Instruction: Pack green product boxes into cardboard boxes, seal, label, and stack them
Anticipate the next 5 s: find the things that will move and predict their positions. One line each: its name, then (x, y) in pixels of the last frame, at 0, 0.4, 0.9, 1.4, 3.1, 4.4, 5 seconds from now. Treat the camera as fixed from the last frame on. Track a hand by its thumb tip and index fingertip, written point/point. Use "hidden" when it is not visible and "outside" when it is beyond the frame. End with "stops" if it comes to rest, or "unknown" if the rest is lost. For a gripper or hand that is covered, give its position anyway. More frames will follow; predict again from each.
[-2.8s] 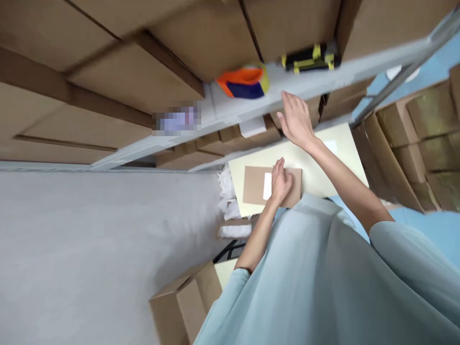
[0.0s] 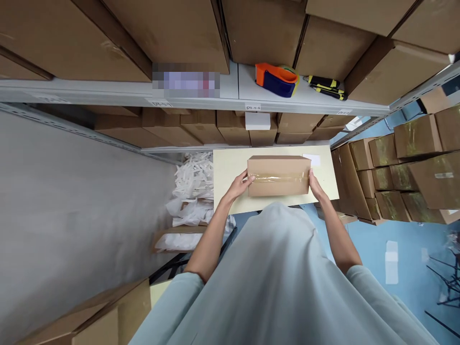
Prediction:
sealed cardboard box: (279, 176) (278, 169) (280, 168) (287, 167) (272, 165) stops
left hand: (256, 177)/(255, 171) (257, 189)/(254, 179) (264, 187)/(257, 179) (265, 173)/(258, 171) (257, 167)/(246, 165) (301, 161)/(302, 162) (310, 159)/(310, 157)
right hand: (311, 168)/(299, 169) (305, 175)/(299, 174) (306, 176)/(298, 172) (313, 167)/(307, 158) unknown

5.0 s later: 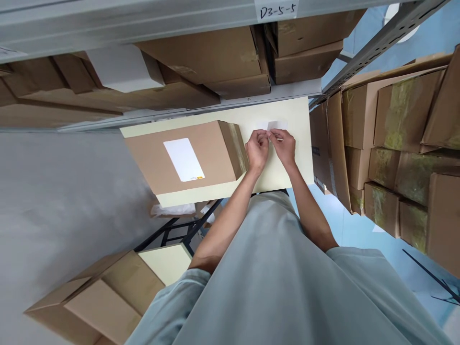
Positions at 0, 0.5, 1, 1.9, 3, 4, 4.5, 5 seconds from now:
white shipping label: (272, 128) (271, 132) (276, 131) (259, 135) (259, 136) (135, 210) outside outside
stack of white labels: (272, 128) (272, 132) (278, 131) (282, 128) (282, 129) (280, 132) stops
left hand: (265, 135)/(266, 133) (259, 137)/(257, 133) (264, 137)/(263, 131) (254, 127)/(251, 136) (255, 129)/(250, 136) (116, 246)/(153, 232) (15, 289)/(48, 274) outside/(22, 276)
right hand: (269, 131)/(269, 131) (283, 135)/(283, 139) (292, 134)/(290, 129) (265, 131)/(264, 119) (264, 138)/(264, 122) (143, 225)/(172, 208) (3, 282)/(98, 232) outside/(36, 271)

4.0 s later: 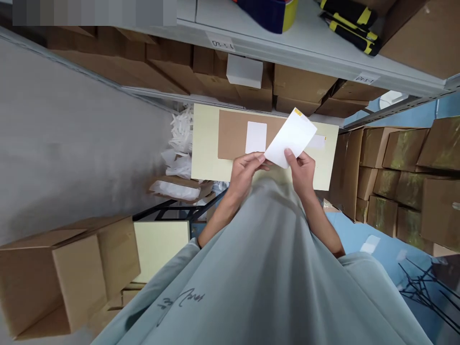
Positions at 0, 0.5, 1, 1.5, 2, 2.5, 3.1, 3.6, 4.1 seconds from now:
white shipping label: (290, 138) (241, 133) (180, 139) (181, 141) (229, 158) (221, 159) (229, 154) (238, 155) (254, 141)
left hand: (267, 156)/(268, 162) (223, 158)/(224, 161) (201, 155)/(203, 159) (200, 161)/(201, 164) (158, 131)/(154, 133) (184, 130)/(187, 135) (221, 155)/(223, 158) (230, 158)/(230, 159) (246, 142)/(243, 145)
right hand: (284, 149)/(280, 153) (243, 145)/(248, 149) (204, 156)/(211, 159) (204, 161)/(206, 166) (246, 174)/(249, 175) (233, 169)/(238, 173) (235, 175)/(235, 176) (253, 158)/(256, 161) (263, 144)/(265, 147)

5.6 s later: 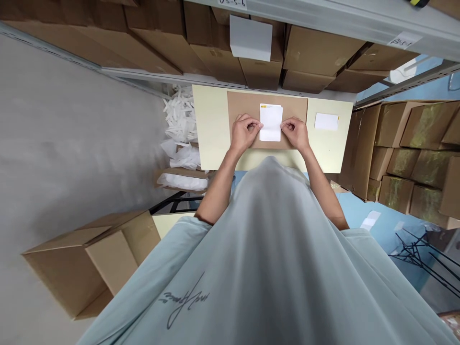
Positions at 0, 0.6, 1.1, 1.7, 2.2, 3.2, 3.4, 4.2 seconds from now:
left hand: (263, 124)/(260, 128) (268, 130)/(260, 128) (267, 119)/(261, 126) (276, 126)/(278, 111) (275, 134)/(265, 106) (273, 137)/(270, 115) stops
right hand: (282, 126)/(281, 129) (277, 127)/(280, 128) (274, 115)/(279, 126) (279, 122)/(272, 110) (272, 127)/(276, 110) (271, 128)/(271, 112) (271, 128)/(272, 111) (272, 127)/(275, 111)

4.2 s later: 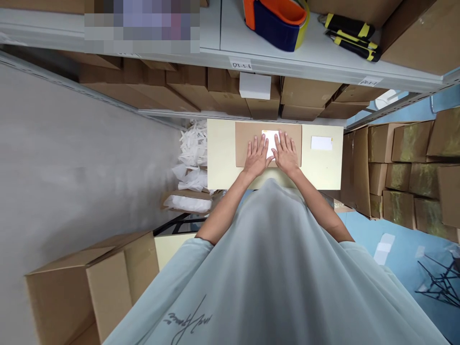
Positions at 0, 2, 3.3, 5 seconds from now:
sealed cardboard box: (269, 145) (277, 180) (426, 277) (430, 204)
right hand: (272, 148)/(275, 135) (299, 175)/(303, 166) (431, 269)/(421, 264) (424, 198)/(427, 195)

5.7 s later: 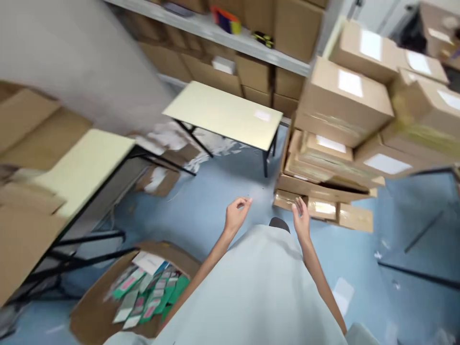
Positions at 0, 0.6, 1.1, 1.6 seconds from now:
left hand: (252, 199)/(247, 208) (46, 210)/(77, 214) outside outside
right hand: (294, 205)/(297, 197) (90, 166)/(109, 158) outside outside

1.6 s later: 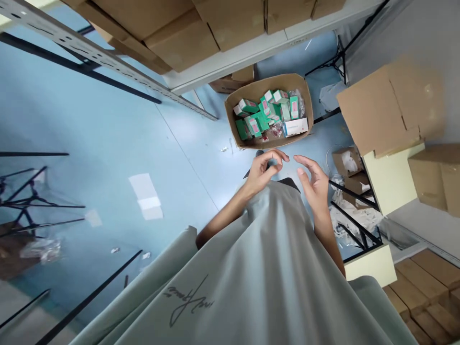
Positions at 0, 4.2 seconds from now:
right hand: (297, 169)/(295, 159) (418, 316)/(427, 330)

